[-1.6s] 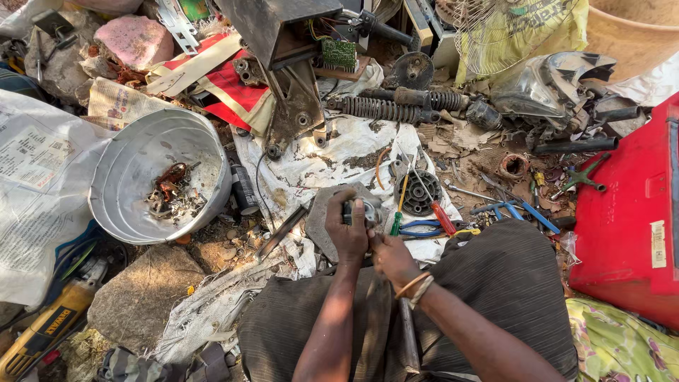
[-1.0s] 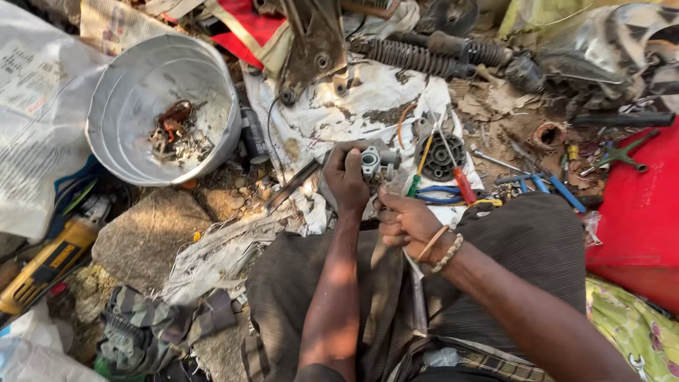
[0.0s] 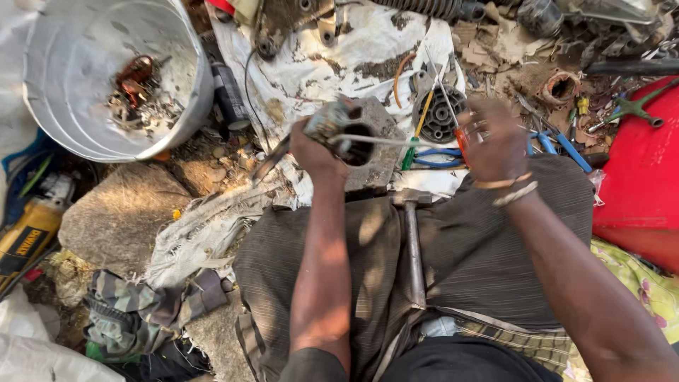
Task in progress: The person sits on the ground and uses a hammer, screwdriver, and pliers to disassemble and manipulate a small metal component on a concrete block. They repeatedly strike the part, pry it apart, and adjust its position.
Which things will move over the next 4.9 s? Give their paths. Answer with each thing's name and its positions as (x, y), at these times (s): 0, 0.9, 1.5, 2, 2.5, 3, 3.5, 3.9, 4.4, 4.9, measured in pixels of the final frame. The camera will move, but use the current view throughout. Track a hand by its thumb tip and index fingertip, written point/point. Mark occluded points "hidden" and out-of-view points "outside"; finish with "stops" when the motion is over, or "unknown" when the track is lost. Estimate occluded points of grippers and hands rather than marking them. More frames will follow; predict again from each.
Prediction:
small metal carburetor part: (330, 125) (314, 128) (355, 134) (364, 133) (365, 132) (347, 134) (391, 228) outside outside (222, 315)
thin grey tube: (377, 139) (358, 102) (403, 119) (422, 112) (423, 106) (423, 111) (414, 186) hidden hidden hidden
blue-handled pliers: (441, 158) (546, 140) (410, 207) (410, 184) (406, 175) (430, 192) (458, 229) (422, 161) (435, 119) (467, 137)
left hand: (301, 126)/(312, 120) (293, 120)/(312, 104) (331, 120)/(349, 109) (342, 121)/(361, 103) (339, 124)/(354, 112) (329, 126)/(344, 113) (372, 232)/(391, 202) outside/(209, 371) outside (176, 313)/(214, 283)
right hand: (465, 124)/(466, 112) (543, 175)/(543, 165) (414, 227)/(399, 205) (407, 207)/(411, 171) (406, 195)/(415, 159) (417, 216)/(403, 211) (457, 248)/(420, 247) (423, 181)/(418, 191) (428, 115)/(417, 123) (466, 128)/(453, 133)

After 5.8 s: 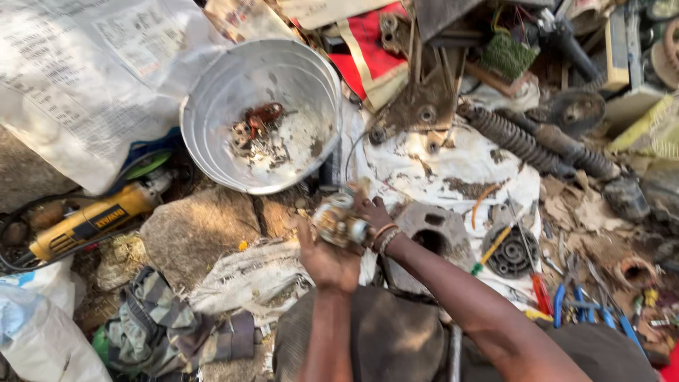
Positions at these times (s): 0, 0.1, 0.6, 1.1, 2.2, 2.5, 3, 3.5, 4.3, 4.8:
small metal carburetor part: (339, 221) (351, 212) (372, 217) (469, 244) (453, 270) (465, 266) (467, 271) (464, 278) (464, 287) (463, 273)
flat metal chisel bar: hidden hidden hidden (517, 301) (504, 296) (505, 298) (494, 287) (494, 289) (496, 290) (502, 277)
left hand: (294, 216)/(334, 195) (308, 209)/(340, 191) (355, 230)/(359, 183) (488, 275)/(458, 208) (438, 281)/(456, 255) (473, 283)/(454, 253) (469, 296)/(457, 247) (467, 302)/(458, 257) (469, 302)/(461, 256) (471, 297)/(456, 255)
right hand: (352, 232)/(343, 208) (350, 231)/(342, 210) (386, 221)/(389, 212) (511, 317)/(507, 307) (498, 315)/(501, 298) (498, 315)/(503, 298) (486, 307)/(495, 289) (490, 320)/(498, 296) (503, 315)/(510, 298) (495, 315)/(513, 296)

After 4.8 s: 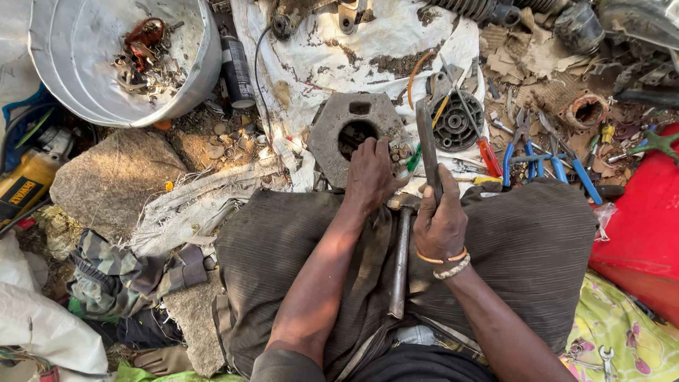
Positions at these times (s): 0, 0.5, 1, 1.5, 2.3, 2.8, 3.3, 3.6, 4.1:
flat metal chisel bar: (429, 149) (412, 149) (453, 144) (421, 145) (489, 112) (466, 141) stops
long red-handled screwdriver: (474, 127) (474, 127) (474, 127) (474, 127) (474, 127) (474, 127) (474, 127) (474, 127) (484, 114)
right hand: (424, 190)/(439, 166) (423, 185)/(430, 160) (439, 187)/(458, 170) (425, 181)/(436, 157) (459, 148)/(457, 142) (442, 179)/(438, 166) (489, 147)/(498, 141) (520, 124)/(527, 124) (501, 146)/(517, 128)

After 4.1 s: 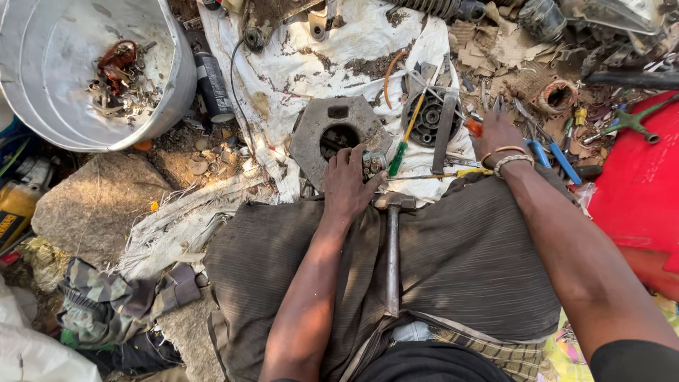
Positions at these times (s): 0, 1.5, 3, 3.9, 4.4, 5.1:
small metal carburetor part: (372, 164) (367, 157) (340, 111) stops
long red-handled screwdriver: (456, 112) (449, 203) (417, 162) (415, 163) (417, 177) (421, 178)
left hand: (385, 177)/(361, 145) (386, 168)/(363, 146) (364, 114)/(333, 104) (364, 112)/(333, 103) (361, 122)/(332, 95) (351, 130)/(333, 94)
right hand: (477, 142)/(490, 122) (492, 236)/(483, 203) (453, 198)/(453, 172) (447, 200)/(450, 173) (448, 193)/(440, 196) (450, 195)/(447, 192)

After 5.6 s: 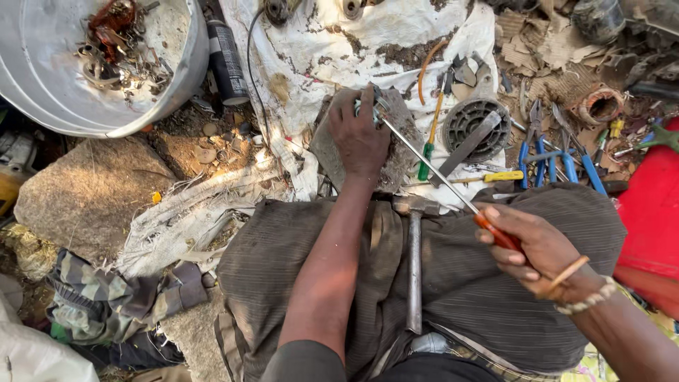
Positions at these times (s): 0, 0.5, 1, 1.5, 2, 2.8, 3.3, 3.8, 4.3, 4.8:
small metal carburetor part: (371, 109) (374, 112) (375, 111) (364, 119) (369, 109) (350, 161) (388, 188) (389, 186) (385, 183) (387, 174)
flat metal chisel bar: (466, 149) (466, 149) (466, 149) (466, 149) (466, 149) (466, 149) (467, 149) (432, 192) (402, 192) (429, 180)
long red-handled screwdriver: (456, 193) (461, 192) (461, 185) (443, 193) (453, 178) (547, 110) (540, 130) stops
left hand: (380, 124)/(370, 88) (384, 122)/(372, 88) (384, 119)/(368, 89) (379, 120)/(364, 93) (376, 128)/(362, 100) (354, 182)/(342, 149) (395, 205)/(380, 162) (393, 218)/(374, 171) (405, 209)/(369, 168) (399, 203)/(368, 165)
right hand: (505, 214)/(480, 213) (506, 205)/(484, 212) (500, 208)/(484, 200) (486, 220)/(484, 200) (493, 219)/(495, 205) (542, 146)/(553, 137) (447, 160)/(470, 152) (416, 218)/(419, 211) (409, 218)/(421, 188) (412, 212)/(427, 185)

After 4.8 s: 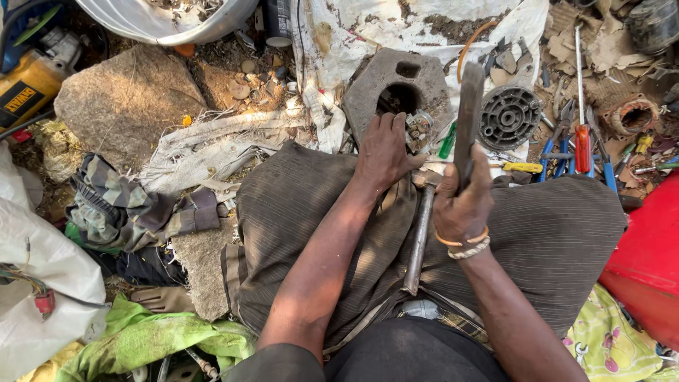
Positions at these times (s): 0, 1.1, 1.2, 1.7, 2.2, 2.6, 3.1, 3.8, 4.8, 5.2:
small metal carburetor part: (418, 131) (416, 136) (416, 132) (410, 134) (418, 135) (410, 137) (406, 133) (398, 136) (401, 130) (407, 130)
flat metal chisel bar: (467, 125) (448, 143) (447, 124) (578, 73) (560, 92) stops
long red-handled screwdriver: (581, 106) (581, 106) (581, 106) (584, 99) (585, 93) (599, 102) (515, 203) (486, 212) (495, 215) (494, 211)
left hand: (424, 162)/(400, 119) (421, 157)/(399, 117) (422, 158)/(400, 113) (418, 159)/(395, 114) (426, 160)/(408, 111) (407, 163)/(409, 112) (416, 146)/(397, 115) (414, 154)/(397, 128) (420, 150)/(397, 123) (428, 141)/(400, 112)
right hand: (440, 164)/(460, 138) (456, 150)/(468, 139) (448, 157)/(465, 138) (563, 100)/(591, 85) (573, 132)/(577, 132) (605, 140)/(613, 143) (533, 240)/(544, 219) (507, 251)/(520, 231) (515, 252)/(526, 233) (513, 248)/(526, 230)

